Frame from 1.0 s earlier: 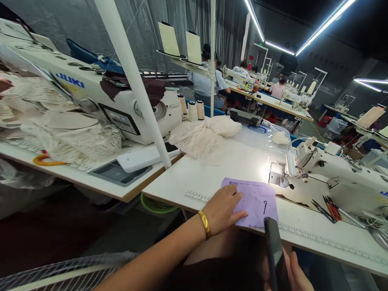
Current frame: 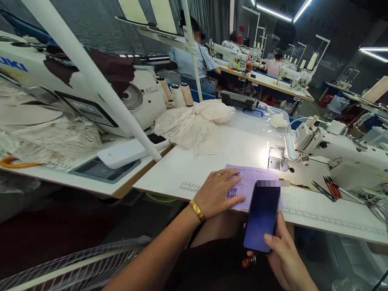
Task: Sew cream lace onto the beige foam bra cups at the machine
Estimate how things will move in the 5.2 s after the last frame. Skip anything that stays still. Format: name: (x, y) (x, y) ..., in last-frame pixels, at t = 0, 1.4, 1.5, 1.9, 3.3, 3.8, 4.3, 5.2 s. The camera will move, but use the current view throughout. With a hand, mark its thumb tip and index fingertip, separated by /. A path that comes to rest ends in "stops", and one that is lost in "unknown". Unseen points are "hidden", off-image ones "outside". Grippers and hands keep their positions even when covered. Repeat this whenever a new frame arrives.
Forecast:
black smartphone: (262, 217) (277, 214) (278, 216) (279, 218) (267, 227) (230, 241) (243, 231) (258, 219)
left hand: (241, 197)/(243, 179) (243, 196)/(242, 175) (243, 196)/(242, 175) (242, 195)/(242, 175) (233, 204)/(236, 176) (228, 199)/(235, 183) (232, 202)/(236, 182) (233, 202)/(234, 178)
right hand: (265, 233)/(269, 204) (281, 225)/(283, 202) (281, 226)/(283, 203) (271, 227)/(280, 207) (278, 214)/(267, 203) (245, 229)/(234, 208) unknown

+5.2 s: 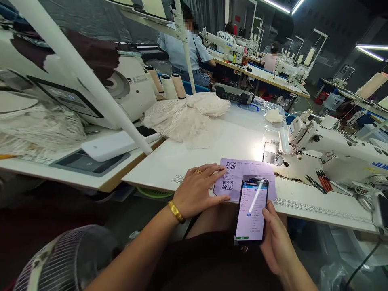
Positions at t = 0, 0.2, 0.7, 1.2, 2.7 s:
black smartphone: (252, 210) (254, 213) (257, 208) (256, 211) (262, 212)
right hand: (263, 207)/(259, 195) (267, 206)/(261, 194) (265, 211)/(260, 193) (262, 215)/(256, 198) (252, 234)/(263, 199)

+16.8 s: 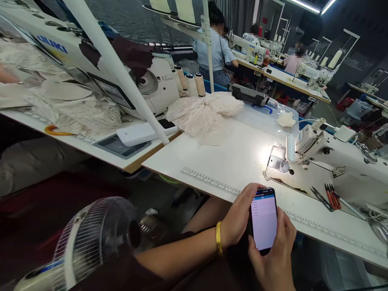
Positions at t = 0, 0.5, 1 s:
black smartphone: (264, 219) (266, 221) (274, 221)
right hand: (255, 234)/(279, 215) (256, 236)/(282, 217) (267, 232)/(291, 217)

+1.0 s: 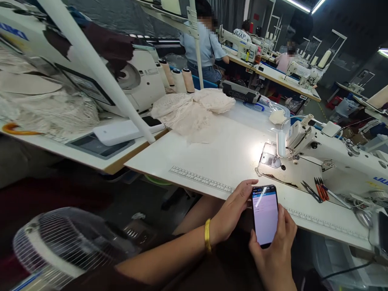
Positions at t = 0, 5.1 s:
black smartphone: (266, 215) (321, 194)

